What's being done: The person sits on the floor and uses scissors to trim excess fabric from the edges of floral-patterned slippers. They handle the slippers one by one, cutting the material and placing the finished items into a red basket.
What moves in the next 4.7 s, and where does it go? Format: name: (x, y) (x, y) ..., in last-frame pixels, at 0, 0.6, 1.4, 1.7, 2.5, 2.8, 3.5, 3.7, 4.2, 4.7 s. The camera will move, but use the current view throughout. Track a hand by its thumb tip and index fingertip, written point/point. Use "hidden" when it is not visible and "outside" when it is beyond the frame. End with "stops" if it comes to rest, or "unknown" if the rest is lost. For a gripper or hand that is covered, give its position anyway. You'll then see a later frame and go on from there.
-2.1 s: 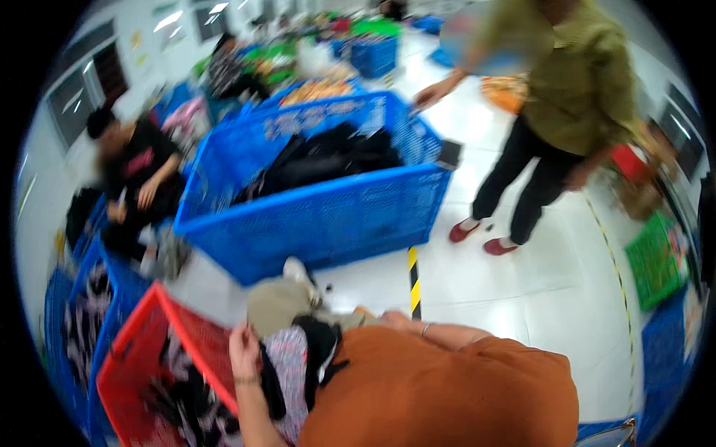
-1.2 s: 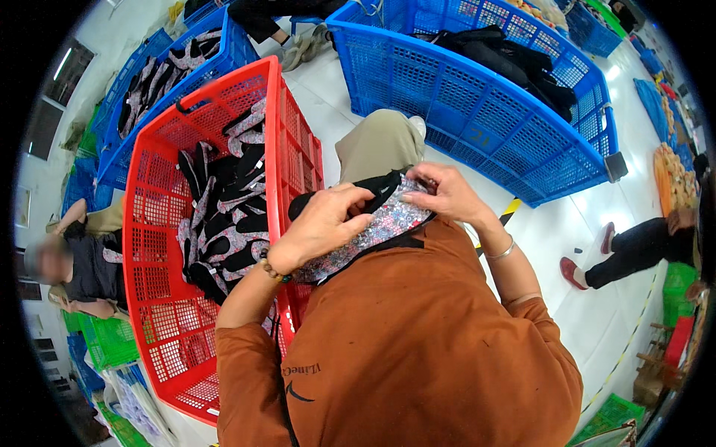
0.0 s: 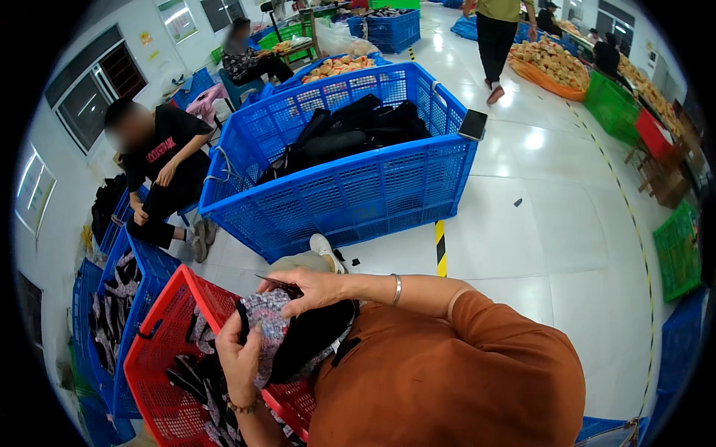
small red-handled thread snips: (280, 285) (292, 246) (285, 292) (286, 267) (284, 302) (283, 315) (248, 311) (252, 304) (250, 299) (253, 305)
floral slipper with black sole: (266, 324) (267, 308) (257, 317) (257, 320) (255, 297) (247, 321) (264, 332) (258, 331) stops
left hand: (258, 327)/(257, 307) (238, 322)/(239, 321) (243, 338)/(241, 334) (242, 341)/(238, 335) (268, 331)/(245, 313) (223, 336)/(219, 318) (227, 336)/(233, 316) (229, 338)/(230, 321) stops
right hand: (280, 316)/(263, 293) (268, 259)/(266, 269) (268, 305)/(277, 304) (276, 289)/(270, 273) (279, 334)/(257, 278) (282, 335)/(264, 309) (253, 326)/(257, 301) (256, 320)/(267, 297) (257, 309)/(271, 291) (259, 316)/(266, 292)

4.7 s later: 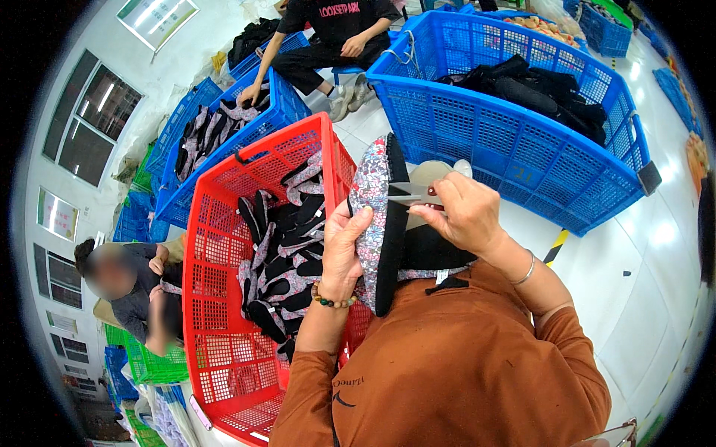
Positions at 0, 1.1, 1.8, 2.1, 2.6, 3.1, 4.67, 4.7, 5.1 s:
small red-handled thread snips: (416, 196) (407, 204) (446, 150) (454, 135) (426, 233) (435, 217) (448, 242) stops
floral slipper with black sole: (379, 223) (382, 222) (360, 228) (370, 225) (383, 206) (390, 212) (358, 196) stops
left hand: (367, 211)/(374, 192) (370, 231)/(376, 195) (310, 225)/(351, 201) (332, 208)/(358, 186) (366, 181)/(363, 186) (413, 250)/(406, 231) (393, 258)/(388, 263) (394, 258)/(388, 264) (391, 255)/(388, 255)
right hand: (414, 210)/(437, 192) (404, 220)/(426, 204) (428, 161)/(429, 167) (437, 150)/(433, 150) (420, 246)/(427, 203) (423, 231)/(425, 211) (421, 242)/(431, 238) stops

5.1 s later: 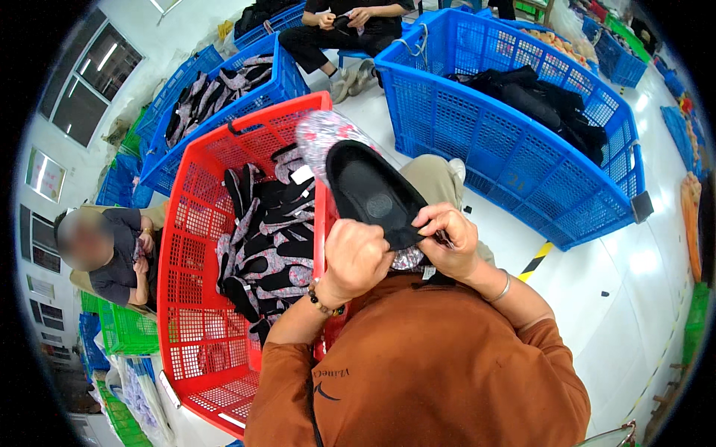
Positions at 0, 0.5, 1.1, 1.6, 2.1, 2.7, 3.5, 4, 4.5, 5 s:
small red-handled thread snips: (441, 238) (432, 273) (464, 238) (455, 225) (427, 237) (412, 245) (423, 220) (415, 207) (476, 171) (451, 216)
floral slipper with black sole: (360, 184) (406, 201) (414, 205) (415, 221) (379, 265) (377, 279) (365, 272) (370, 273) (300, 185) hidden
floral slipper with black sole: (407, 259) (407, 259) (407, 259) (407, 259) (407, 259) (407, 259) (407, 259) (407, 259) (407, 259) (405, 242)
left hand: (386, 245)/(383, 245) (410, 268)/(407, 250) (431, 287)/(435, 273) (424, 218)/(440, 209) (384, 248)/(390, 237) (381, 258)/(390, 253) (370, 249)/(377, 242) (380, 245)/(390, 232) (285, 134)/(281, 140) (367, 254)/(369, 229)
right hand: (418, 234)/(428, 233) (424, 258)/(423, 257) (446, 251)/(454, 246) (439, 247)/(447, 232) (429, 246)/(434, 229) (419, 254)/(435, 237) (426, 233)/(430, 214) (418, 232)/(409, 210) (467, 185)/(461, 176) (450, 222)/(453, 216)

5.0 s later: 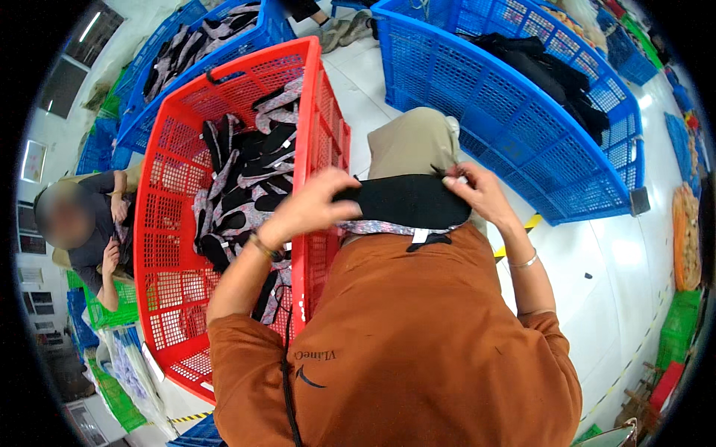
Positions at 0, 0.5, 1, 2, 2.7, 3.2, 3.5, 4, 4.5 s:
small red-handled thread snips: (450, 175) (459, 184) (451, 168) (455, 144) (451, 152) (458, 167) (453, 168) (456, 152) (497, 128)
floral slipper with black sole: (403, 203) (410, 207) (397, 215) (371, 177) (356, 192) stops
left hand: (353, 213)/(357, 184) (373, 226)/(380, 182) (380, 234)/(386, 203) (349, 197)/(373, 163) (320, 216)/(360, 178) (322, 218)/(361, 186) (323, 216)/(361, 187) (322, 216)/(359, 182) (328, 218)/(361, 175)
right hand: (448, 182)/(451, 176) (443, 213)/(448, 189) (441, 182)/(451, 167) (439, 141)/(441, 132) (442, 168)/(465, 146) (453, 186)/(473, 157) (448, 191)/(467, 163) (450, 167)/(467, 157) (468, 142)/(468, 140)

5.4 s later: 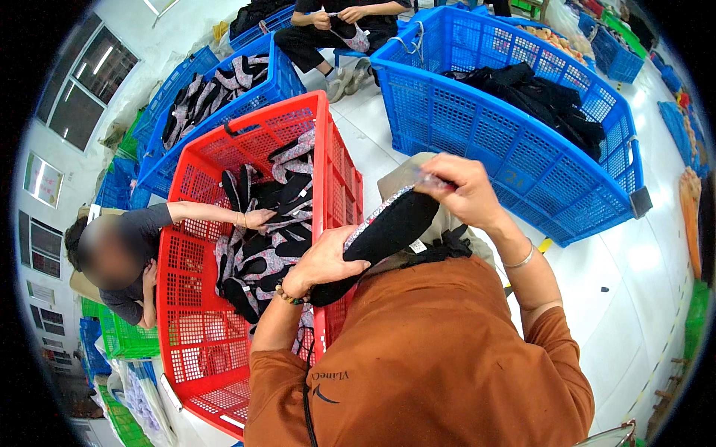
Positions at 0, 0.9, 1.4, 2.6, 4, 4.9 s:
small red-handled thread snips: (433, 181) (450, 181) (409, 199) (460, 215) (427, 198) (433, 193)
floral slipper with black sole: (380, 235) (377, 213) (374, 211) (369, 209) stops
left hand: (366, 266)/(367, 240) (361, 250)/(353, 228) (352, 242)/(345, 220) stops
right hand: (426, 183)/(425, 172) (431, 189)/(436, 188) (415, 203)/(414, 190) (456, 225)/(452, 230) (424, 212)/(444, 203) (427, 206)/(446, 196)

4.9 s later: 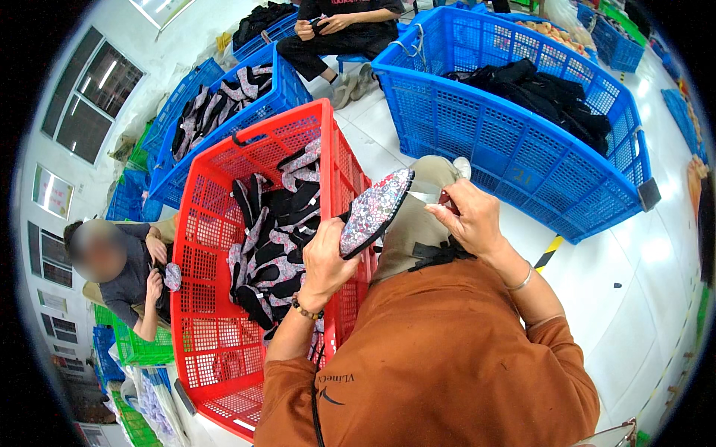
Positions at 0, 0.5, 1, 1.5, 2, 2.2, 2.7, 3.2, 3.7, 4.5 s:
small red-handled thread snips: (434, 197) (427, 198) (422, 222) (425, 209) (429, 228) (410, 251) (430, 223) (423, 241) (422, 256) (427, 265)
floral slipper with black sole: (373, 215) (374, 217) (374, 217) (376, 217) (365, 219) (368, 217) (383, 240) (398, 270) (391, 282) (394, 294)
left hand: (353, 246)/(345, 224) (356, 250)/(347, 226) (355, 247)/(349, 228) (360, 248)/(355, 228) (356, 197)/(373, 193) (347, 188)/(361, 183) (355, 227)/(382, 220) (379, 272)/(395, 253) (364, 269)/(391, 260) (381, 287)/(393, 281)
right hand: (428, 209)/(447, 199) (422, 211)/(438, 200) (419, 241)/(434, 221) (418, 227)/(435, 212) (410, 250)/(411, 201) (397, 274)/(389, 216) (404, 242)/(407, 200) (420, 256)/(424, 236) (424, 271)/(434, 249) (430, 282)/(442, 260)

